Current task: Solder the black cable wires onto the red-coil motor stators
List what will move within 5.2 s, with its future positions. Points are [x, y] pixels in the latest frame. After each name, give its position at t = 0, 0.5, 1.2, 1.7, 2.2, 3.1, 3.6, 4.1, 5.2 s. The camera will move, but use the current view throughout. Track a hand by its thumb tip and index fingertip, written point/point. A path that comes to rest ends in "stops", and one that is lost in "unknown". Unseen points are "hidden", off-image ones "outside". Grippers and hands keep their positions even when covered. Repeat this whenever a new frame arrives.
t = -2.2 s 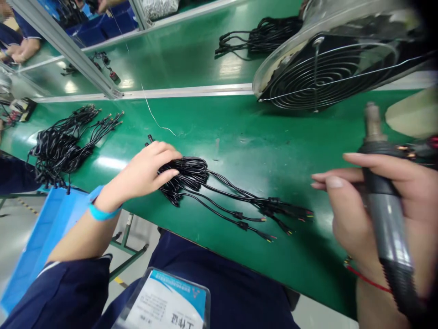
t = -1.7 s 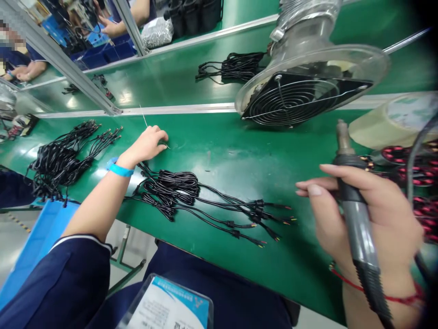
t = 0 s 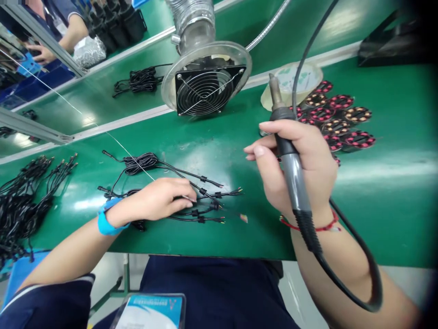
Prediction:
soldering iron: [292, 166] [321, 151] [263, 136] [244, 153] [229, 161] [231, 164] [232, 166] [232, 168] [254, 157]
thin silver solder wire: [123, 148] [136, 123] [114, 123] [112, 123] [127, 127] [125, 133] [125, 136] [127, 133] [135, 133]
coiled black cable: [142, 164] [141, 161] [135, 163] [133, 163] [138, 161] [142, 160] stops
copper-coil motor stator: hidden [275, 124] [253, 129] [227, 154] [218, 162] [219, 163] [218, 163] [217, 166] [226, 163]
left hand: [193, 201]/[194, 204] [199, 185]/[196, 179] [202, 173]/[206, 172] [199, 152]/[202, 163] [208, 168]/[212, 170] [210, 163]/[206, 169] [207, 164]/[204, 169] [210, 159]/[203, 165] [211, 176]/[210, 177]
right hand: [258, 151]/[257, 128] [287, 133]/[291, 113] [250, 136]/[248, 129] [225, 160]/[232, 139] [214, 170]/[215, 147] [218, 170]/[216, 147] [217, 171]/[215, 148] [219, 174]/[213, 150] [240, 164]/[232, 137]

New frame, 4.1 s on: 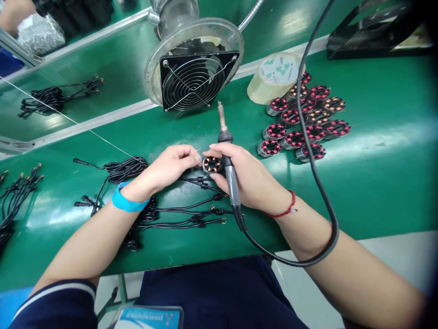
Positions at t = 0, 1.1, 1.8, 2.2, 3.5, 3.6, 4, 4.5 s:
soldering iron: [229, 167] [250, 154] [250, 163] [249, 164] [284, 174] [283, 180] [280, 187] [278, 189]
thin silver solder wire: [103, 139] [114, 138] [115, 136] [122, 134] [111, 142] [113, 143] [121, 147] [123, 148]
left hand: [204, 159]/[196, 166] [205, 176]/[204, 178] [205, 167]/[205, 179] [206, 155]/[203, 168] [200, 165]/[200, 169] stops
right hand: [215, 174]/[207, 149] [235, 162]/[227, 134] [216, 166]/[229, 135] [215, 163]/[231, 135] [239, 159]/[236, 134] [240, 169]/[239, 150] [242, 177]/[243, 170] [241, 177]/[242, 170]

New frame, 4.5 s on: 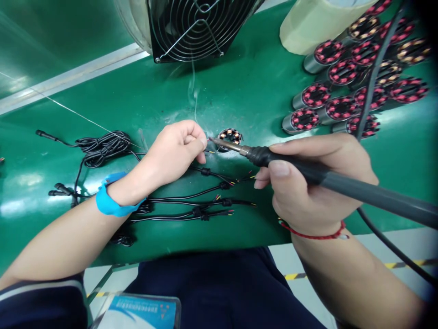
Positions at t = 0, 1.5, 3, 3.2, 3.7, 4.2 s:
soldering iron: [328, 181] [252, 140] [245, 145] [244, 141] [319, 218] [319, 216]
thin silver solder wire: [89, 120] [70, 104] [80, 101] [82, 98] [89, 104] [92, 107]
left hand: [202, 144]/[205, 149] [198, 139]/[203, 136] [199, 143]/[202, 148] stops
right hand: [264, 162]/[266, 150] [224, 140]/[218, 104] [214, 143]/[210, 111] [219, 139]/[216, 104] [250, 185]/[266, 171] [245, 185]/[262, 170]

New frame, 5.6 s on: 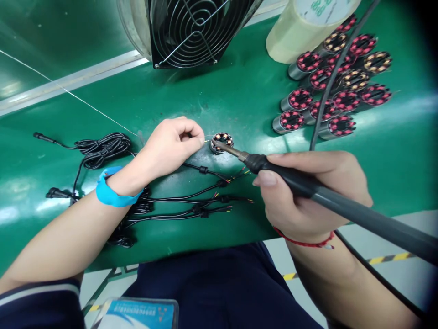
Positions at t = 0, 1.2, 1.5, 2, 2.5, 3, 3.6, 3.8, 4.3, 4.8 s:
soldering iron: [322, 194] [238, 155] [248, 147] [254, 148] [243, 147] [316, 185] [315, 200] [315, 199] [324, 198] [320, 176]
thin silver solder wire: [92, 108] [79, 104] [89, 86] [89, 96] [84, 103] [90, 102] [107, 109] stops
copper-coil motor stator: [222, 143] [215, 137] [218, 141] [217, 137] [215, 138] [220, 137] stops
left hand: [197, 143]/[200, 148] [200, 138]/[204, 143] [198, 138]/[205, 140] [201, 142]/[207, 148] [194, 145]/[199, 147] stops
right hand: [255, 170]/[266, 163] [215, 143]/[209, 122] [216, 143]/[216, 114] [214, 143]/[218, 113] [215, 140]/[211, 117] [260, 165]/[264, 143] [252, 178]/[264, 163] [254, 180]/[263, 164] [257, 178]/[274, 158] [255, 151]/[253, 122]

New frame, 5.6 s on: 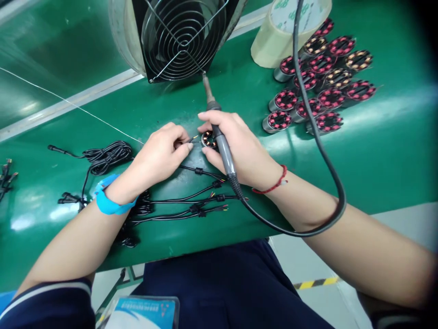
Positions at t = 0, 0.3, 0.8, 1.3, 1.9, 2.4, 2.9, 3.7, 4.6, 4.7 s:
soldering iron: [223, 146] [226, 148] [218, 148] [234, 137] [224, 148] [294, 128] [228, 154] stops
thin silver solder wire: [96, 118] [85, 132] [86, 124] [59, 88] [56, 107] [85, 123] [77, 121] [75, 127] [88, 113] [90, 111]
copper-coil motor stator: [209, 140] [211, 143] [200, 142] [177, 125] [166, 114] stops
red-coil motor stator: [277, 122] [277, 122] [277, 122] [277, 122] [277, 122] [273, 119] [202, 149] [209, 150] stops
left hand: [189, 146]/[186, 149] [193, 141]/[190, 147] [197, 139]/[195, 149] [161, 116]/[161, 114] [184, 112]/[190, 108] [199, 158]/[196, 167] [194, 152]/[195, 152] [188, 131]/[181, 139] [198, 148]/[193, 155] [200, 149]/[193, 158]
right hand: [208, 148]/[197, 120] [208, 149]/[198, 122] [207, 143]/[194, 126] [212, 136]/[209, 107] [199, 146]/[193, 121] [278, 125]/[268, 100] [221, 157]/[202, 133] [210, 162]/[208, 131] stops

